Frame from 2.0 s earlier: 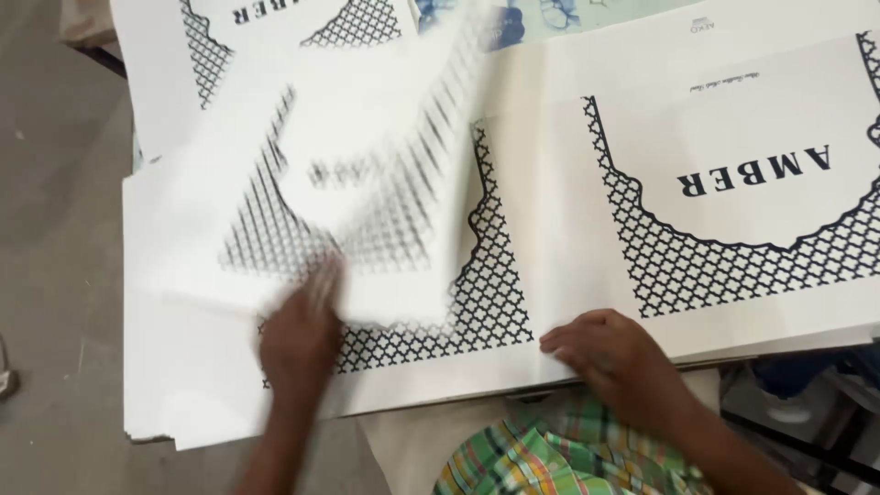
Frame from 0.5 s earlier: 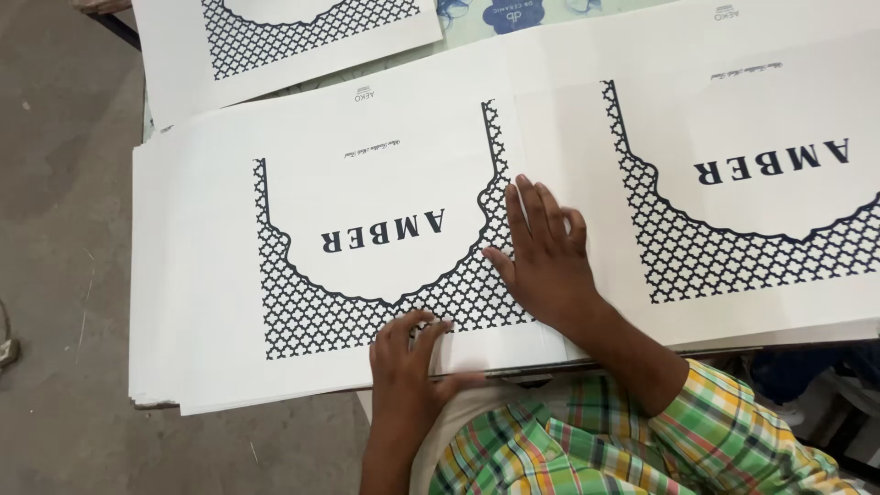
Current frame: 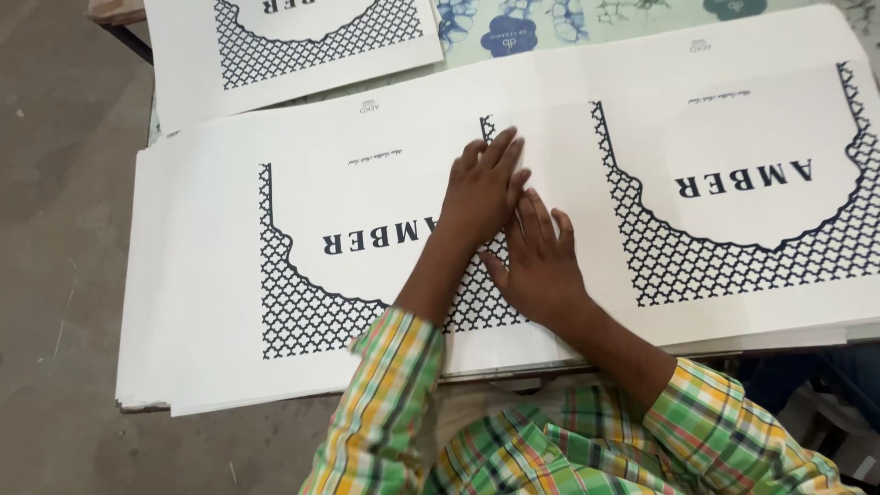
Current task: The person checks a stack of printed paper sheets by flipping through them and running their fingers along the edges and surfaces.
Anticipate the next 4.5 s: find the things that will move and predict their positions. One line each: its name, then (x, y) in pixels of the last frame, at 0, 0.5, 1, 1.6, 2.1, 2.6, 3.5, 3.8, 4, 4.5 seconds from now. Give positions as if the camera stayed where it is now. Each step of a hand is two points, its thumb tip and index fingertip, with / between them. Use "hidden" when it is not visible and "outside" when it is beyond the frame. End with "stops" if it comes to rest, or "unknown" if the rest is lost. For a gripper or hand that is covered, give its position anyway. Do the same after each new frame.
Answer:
left hand: (518, 175)/(518, 137) (528, 100)/(503, 62) (511, 168)/(508, 139) (504, 164)/(505, 146) (514, 161)/(507, 148) (506, 158)/(505, 148) stops
right hand: (485, 255)/(511, 201) (489, 323)/(514, 255) (490, 323)/(512, 256) (492, 325)/(510, 258) (490, 324)/(505, 259) stops

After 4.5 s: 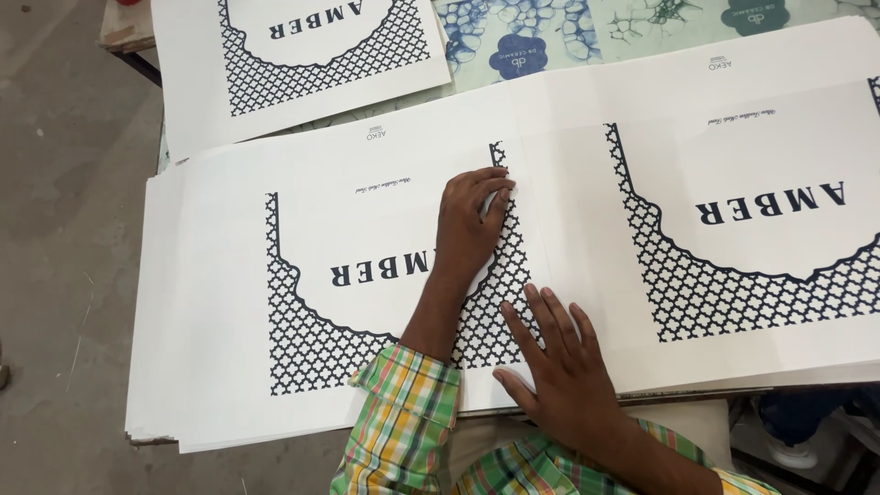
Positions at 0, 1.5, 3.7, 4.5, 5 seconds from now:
left hand: (505, 193)/(509, 186) (505, 196)/(509, 189) (518, 204)/(517, 175) (511, 187)/(497, 142) (521, 196)/(517, 157)

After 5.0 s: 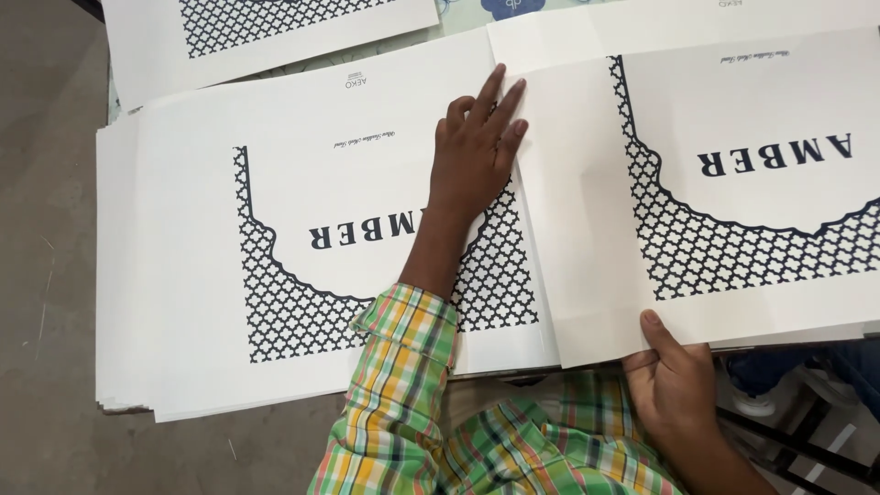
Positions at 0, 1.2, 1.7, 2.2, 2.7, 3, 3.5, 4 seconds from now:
white AMBER printed sheet: (736, 162) (726, 173) (723, 176) (720, 178) (724, 179) (714, 180) (716, 179) (721, 174)
left hand: (522, 127)/(519, 83) (523, 141)/(515, 96) (524, 141)/(513, 99) (523, 137)/(513, 104) (529, 134)/(514, 118) (526, 137)/(512, 112) (527, 139)/(515, 112) (526, 142)/(513, 100)
right hand: (652, 315)/(651, 298) (662, 340)/(648, 349) (654, 338)/(643, 351) (648, 338)/(638, 347) (602, 385)/(617, 379) (563, 369)/(558, 346) (564, 368)/(563, 338) (560, 373)/(555, 316)

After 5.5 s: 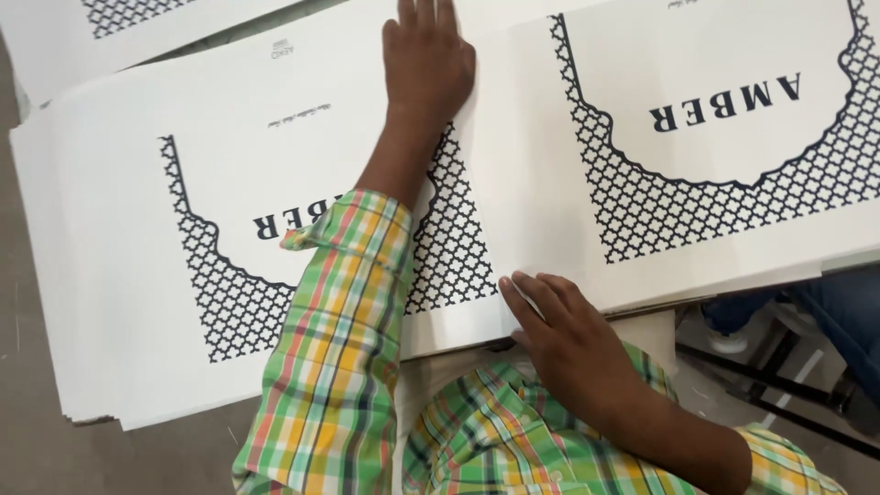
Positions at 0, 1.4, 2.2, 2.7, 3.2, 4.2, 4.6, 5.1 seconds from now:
white AMBER printed sheet: (690, 107) (716, 108) stops
white AMBER printed sheet: (124, 25) (124, 25) (124, 25) (124, 25) (124, 25) outside outside (326, 129)
left hand: (459, 45)/outside (493, 275)/(452, 213) (509, 287)/(452, 209) (508, 287)/(475, 216) (516, 293)/(476, 220) (253, 33)/outside (172, 140)/(194, 117) unknown
right hand: (516, 341)/(507, 284) (521, 306)/(521, 265) (518, 285)/(523, 260) unknown

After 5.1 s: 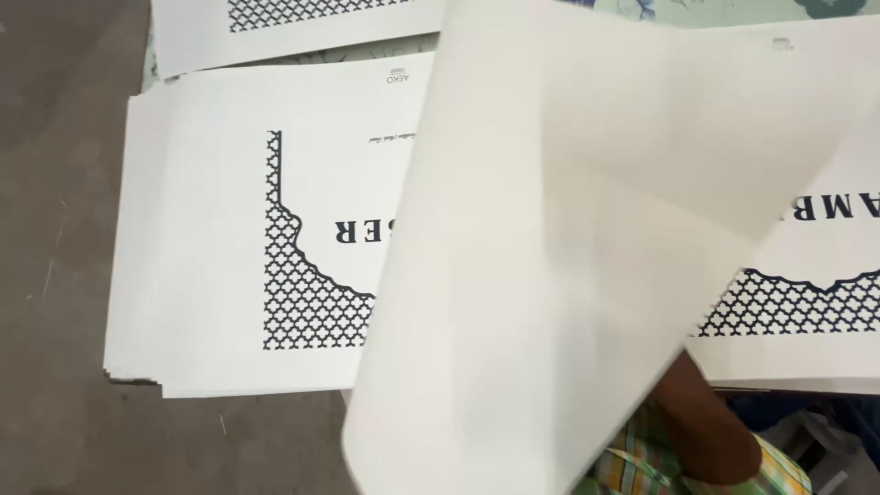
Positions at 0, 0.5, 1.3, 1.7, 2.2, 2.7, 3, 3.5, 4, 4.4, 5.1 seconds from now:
white AMBER printed sheet: (418, 150) (446, 246) (381, 232) (379, 233) (382, 223) stops
right hand: (583, 279)/(587, 250) (509, 332)/(543, 240) (505, 329)/(528, 251) (505, 324)/(527, 246) (505, 317)/(531, 245) (504, 316)/(529, 243) (505, 315)/(530, 244) (506, 315)/(531, 246) (509, 314)/(531, 248) stops

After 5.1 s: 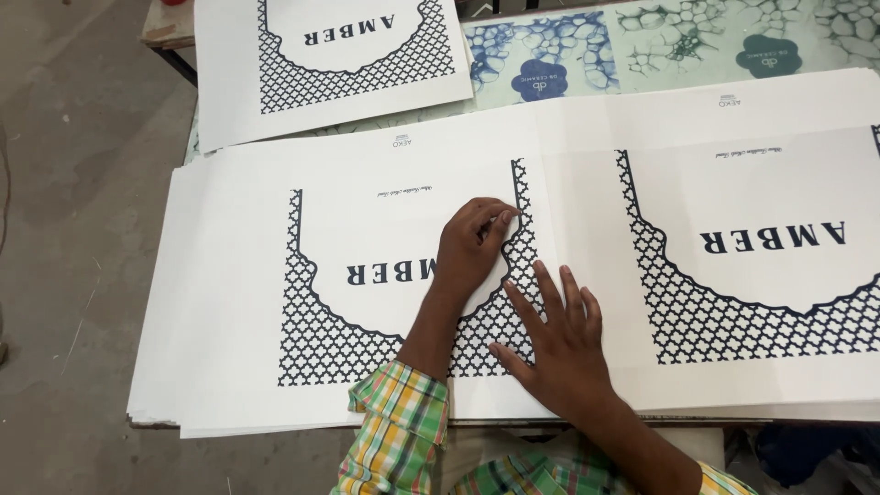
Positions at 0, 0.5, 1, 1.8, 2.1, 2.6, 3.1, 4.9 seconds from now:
left hand: (507, 214)/(513, 211) (507, 214)/(514, 212) (509, 216)/(516, 212) (510, 217)/(515, 213) (509, 217)/(515, 214) (511, 218)/(516, 214) (508, 218)/(512, 211) (521, 207)/(525, 194)

